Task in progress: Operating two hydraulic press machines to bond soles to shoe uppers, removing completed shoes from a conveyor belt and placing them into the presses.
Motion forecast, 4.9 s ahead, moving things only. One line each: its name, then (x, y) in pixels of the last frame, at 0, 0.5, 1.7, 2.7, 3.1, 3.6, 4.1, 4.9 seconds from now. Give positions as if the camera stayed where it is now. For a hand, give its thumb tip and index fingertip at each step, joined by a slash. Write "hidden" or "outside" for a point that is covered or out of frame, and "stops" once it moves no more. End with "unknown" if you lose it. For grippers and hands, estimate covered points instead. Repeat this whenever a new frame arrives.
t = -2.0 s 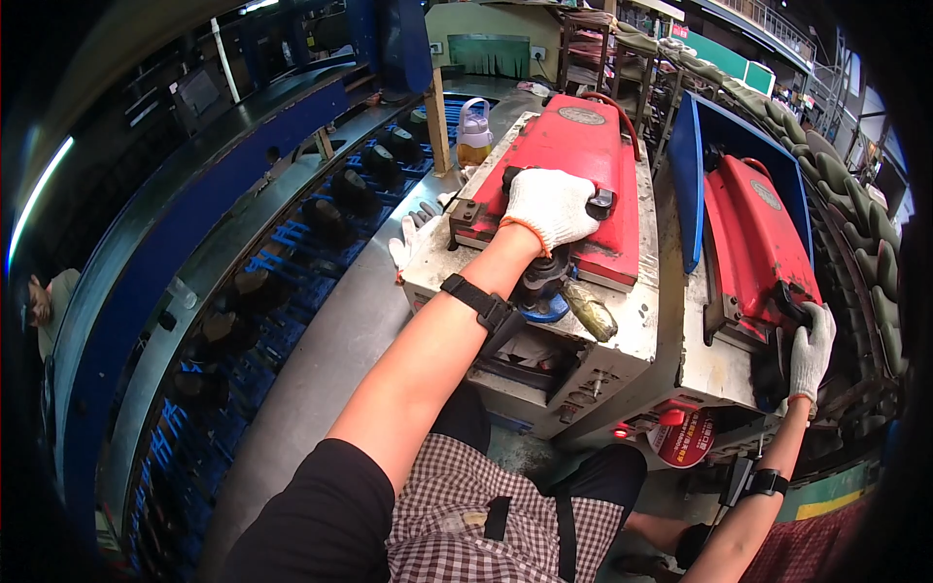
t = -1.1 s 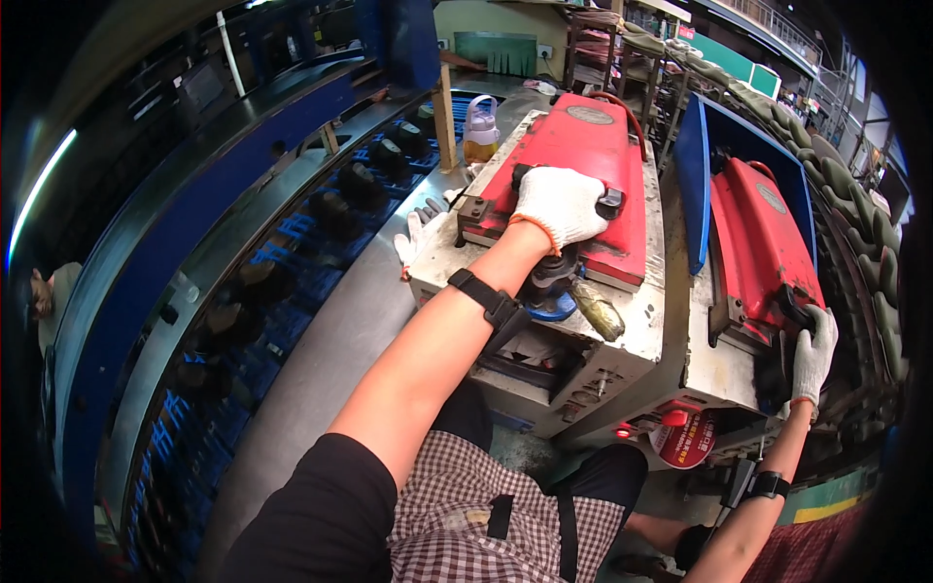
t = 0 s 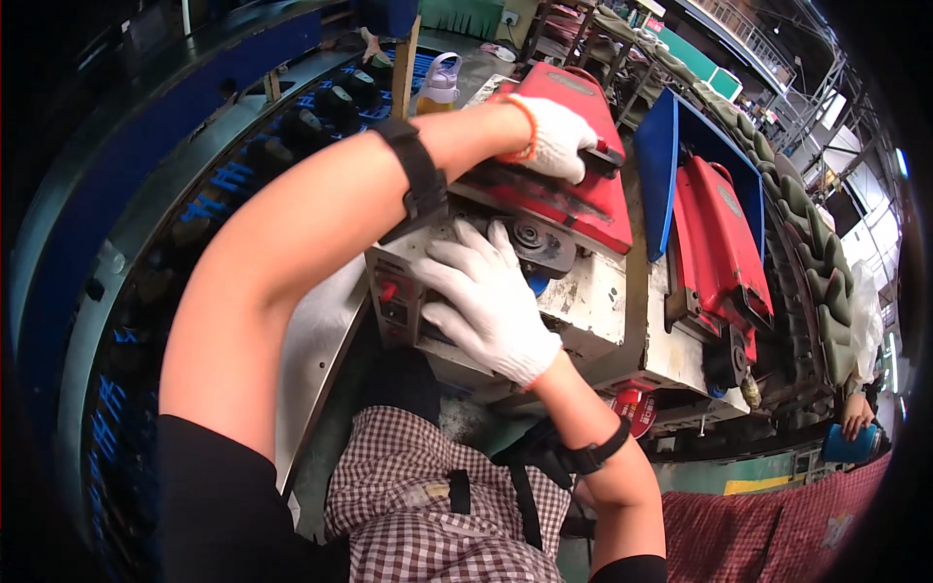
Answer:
red press lid with black handle: (554, 153) (631, 74) (486, 47) (486, 47) (486, 47) (486, 47) (604, 61) (560, 154)
black shoe on green last: hidden (540, 160) (326, 181) (195, 209) stops
black shoe on green last: hidden hidden (171, 232) (120, 267) (230, 222) (493, 121) (541, 151) hidden
left hand: (579, 177)/(583, 151) (598, 91)/(601, 46) (292, 164)/(309, 161) (146, 228)/(148, 246) (194, 245)/(224, 237) (453, 133)/(478, 143) (539, 13)/outside (612, 124)/(595, 119)
right hand: (437, 311)/(422, 270) (549, 167)/(573, 148) (556, 186)/(557, 152) (593, 272)/(584, 258) (581, 259)/(570, 225) (531, 127)/(497, 133) (551, 131)/(572, 124) (525, 330)/(530, 319)

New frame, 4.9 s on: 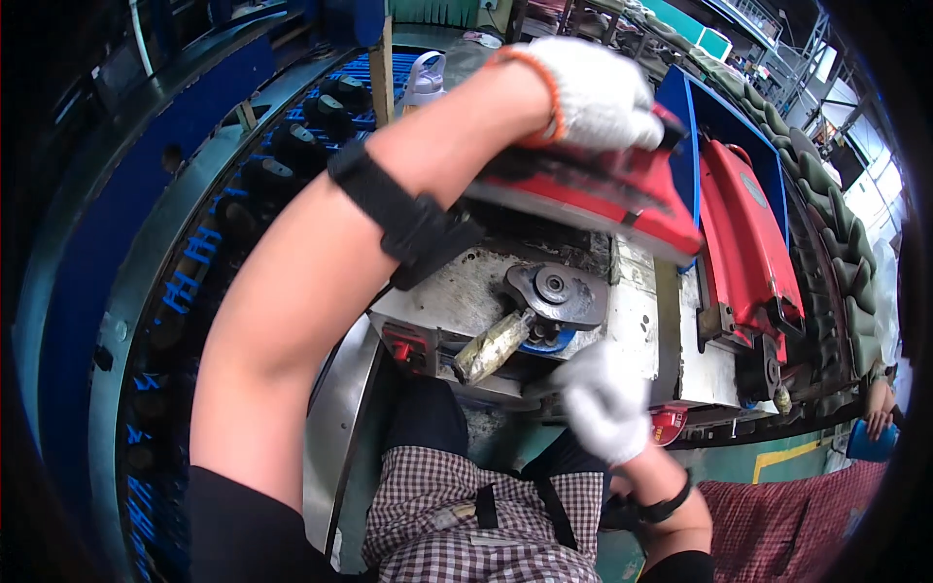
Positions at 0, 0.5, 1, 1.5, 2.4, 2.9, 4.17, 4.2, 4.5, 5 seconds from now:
red press lid with black handle: (583, 175) (569, 168) (560, 163) (553, 159) stops
red press lid with black handle: (746, 240) (746, 240) (746, 240) (746, 240) (802, 174) (767, 154) stops
cam lock lever with tape-wrapped handle: (491, 347) (508, 354) (607, 347) stops
cam lock lever with tape-wrapped handle: (781, 396) (781, 396) (781, 396) (758, 405) (760, 414) stops
black shoe on green last: hidden hidden hidden hidden hidden (734, 312) (211, 270) stops
black shoe on green last: hidden hidden hidden hidden hidden (157, 396) (165, 329) (166, 330) (165, 327) (240, 365)
left hand: (646, 139)/(622, 128) (612, 236)/(571, 219) (599, 229)/(558, 213) (725, 279)/(727, 247) (853, 235)/(852, 205) (725, 430)/(680, 312) (183, 294)/(183, 324) (175, 299)/(182, 333) (169, 292)/(179, 306) (219, 391)/(245, 334)
right hand: (557, 393)/(562, 379) (542, 339)/(482, 317) (740, 379)/(754, 353) (753, 406)/(763, 387) (741, 262)/(748, 234) (792, 404)/(784, 399) (688, 376)/(682, 355) (686, 373)/(680, 353) (676, 381)/(669, 360) (628, 417)/(623, 406)

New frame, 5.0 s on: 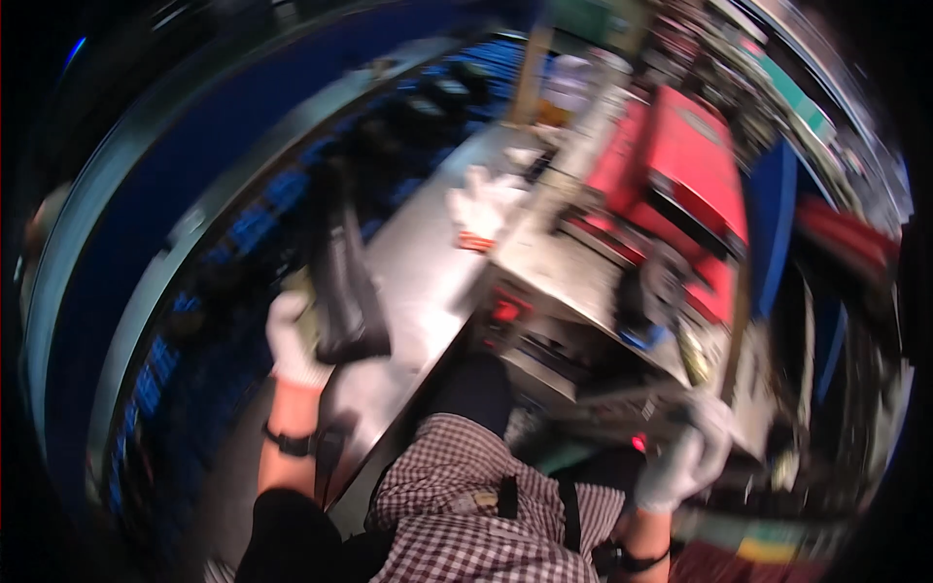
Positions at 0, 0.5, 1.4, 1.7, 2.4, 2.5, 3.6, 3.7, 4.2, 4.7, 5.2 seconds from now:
red press lid with black handle: (845, 248) (845, 248) (857, 262) (844, 292) (789, 295) (793, 293) (801, 298) stops
black shoe on green last: (335, 277) (810, 430) (809, 339) (829, 352) hidden hidden hidden hidden hidden hidden hidden
left hand: (302, 296)/(342, 252) (737, 438)/(725, 317) unknown
right hand: (686, 420)/(686, 408) (797, 479)/(784, 395) (782, 319)/(798, 292) (801, 359)/(813, 337) (773, 479)/(788, 466) (805, 452)/(817, 441) (816, 395)/(824, 378) stops

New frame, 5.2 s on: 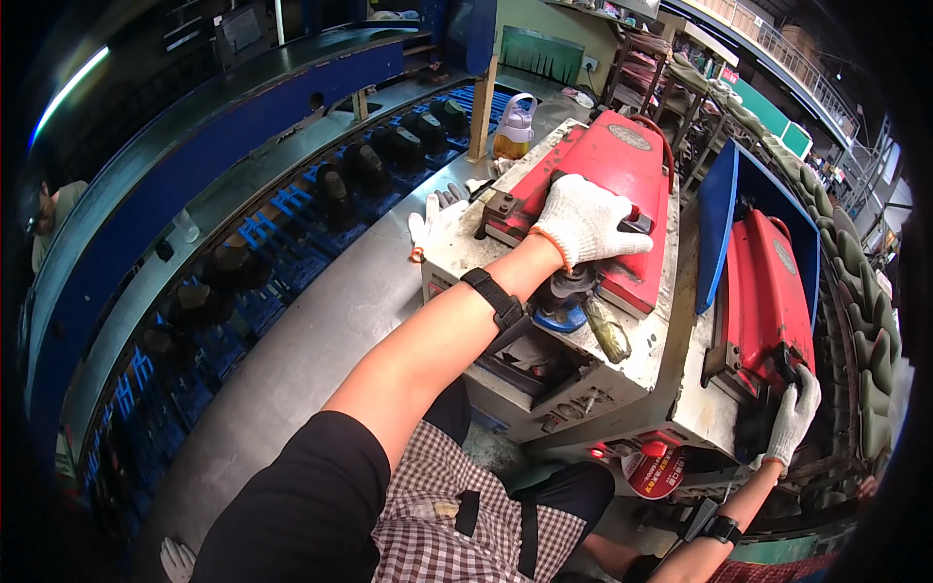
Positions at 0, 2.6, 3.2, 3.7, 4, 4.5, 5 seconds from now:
red press lid with black handle: (601, 201) (593, 197) (595, 188) (595, 190) (604, 184) (644, 165) (650, 121)
cam lock lever with tape-wrapped handle: (606, 331) (606, 331) (602, 314) (567, 329) (520, 300) stops
left hand: (644, 248)/(609, 227) (653, 249)/(619, 224) (658, 250)/(637, 225) (663, 255)/(649, 232) (654, 252)/(650, 233) (669, 144)/(677, 109) (596, 156)/(625, 99)

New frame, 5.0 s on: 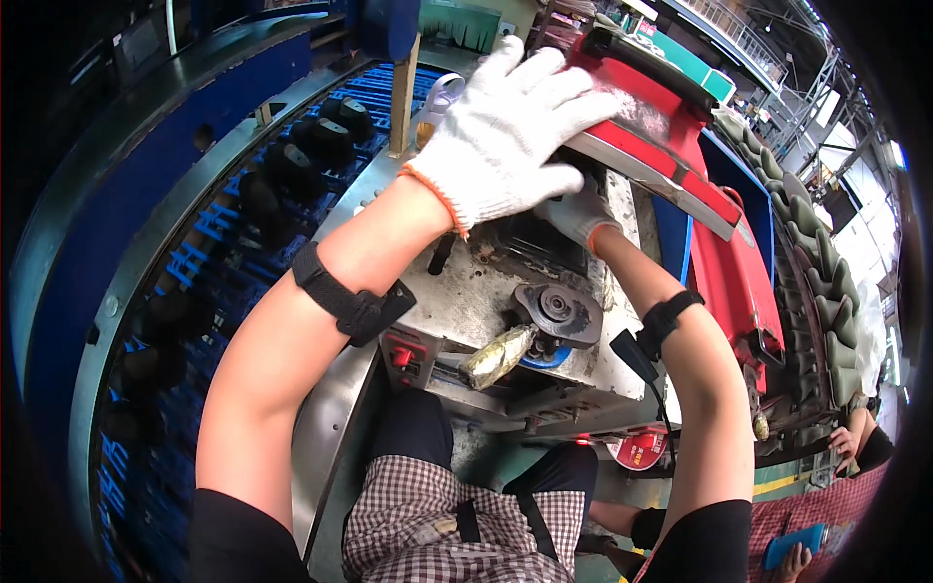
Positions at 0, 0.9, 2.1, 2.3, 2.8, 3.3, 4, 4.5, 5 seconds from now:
red press lid with black handle: (641, 131) (576, 121) (614, 64) (619, 82) (654, 86) (654, 86) (662, 83) (594, 197) (598, 196)
cam lock lever with tape-wrapped handle: (499, 356) (499, 356) (499, 356) (499, 356) (499, 356) (499, 356) (499, 356) (488, 351) (513, 372)
black shoe on green last: (547, 219) (328, 262) hidden hidden hidden hidden hidden hidden hidden
black shoe on green last: (157, 321) (157, 321) (166, 305) (197, 297) (392, 241) (573, 186) (565, 181) hidden hidden
left hand: (571, 171)/(613, 103) (296, 252)/(327, 233) (173, 280)/(154, 331) (171, 294)/(185, 286) (315, 266)/(382, 237) (505, 86)/(465, 16) (689, 40)/(681, 8) (596, 209)/(563, 204) (568, 247)/(543, 232)
right hand: (537, 205)/(570, 159) (606, 197)/(606, 120) (682, 46)/(675, 9) (672, 61)/(675, 14) (446, 245)/(420, 200) (585, 169)/(582, 165) (547, 199)/(570, 180) (495, 392)/(455, 389) (537, 335)/(506, 340)

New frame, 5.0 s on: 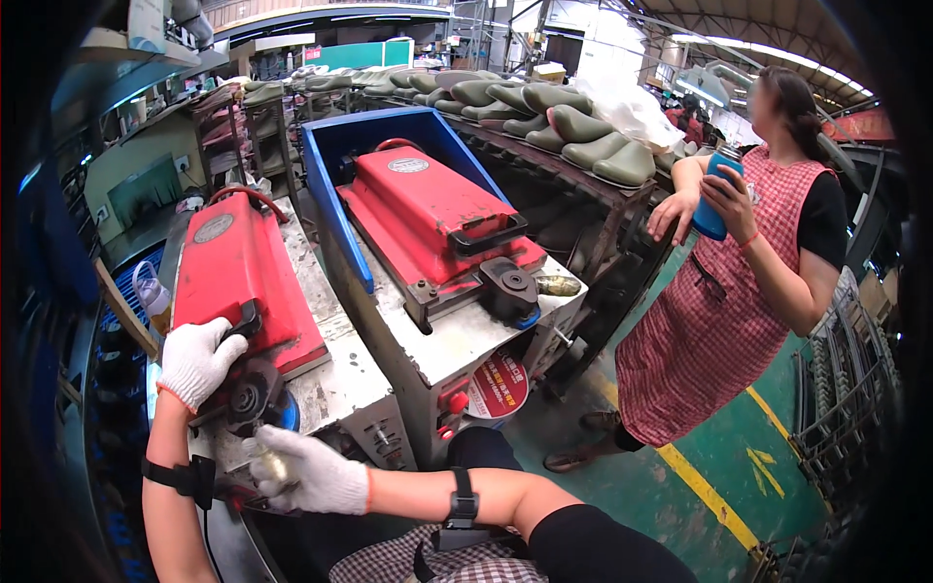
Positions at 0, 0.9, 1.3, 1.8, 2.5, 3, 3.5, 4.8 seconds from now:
red press lid with black handle: (430, 211) (430, 211) (433, 205) (466, 185) (456, 99) (352, 131) stops
cam lock lever with tape-wrapped handle: (267, 463) (311, 410) (311, 410) (311, 410) (311, 410) hidden hidden hidden
cam lock lever with tape-wrapped handle: (555, 286) (551, 288) (538, 314) (517, 325) stops
black shoe on green last: hidden hidden hidden hidden (425, 220) (418, 273) (152, 508) hidden
left hand: (242, 342)/(227, 345) (354, 298)/(350, 253) (440, 292)/(445, 238) (455, 251)/(472, 196) (450, 85)/(449, 47) (358, 271)/(289, 223) (169, 534)/(173, 516) unknown
right hand: (268, 423)/(255, 443) (532, 267)/(536, 270) (528, 301)/(538, 284) (502, 331)/(512, 293) (430, 244)/(444, 206) (484, 250)/(446, 252) (274, 433)/(244, 388) (270, 408)/(263, 391)

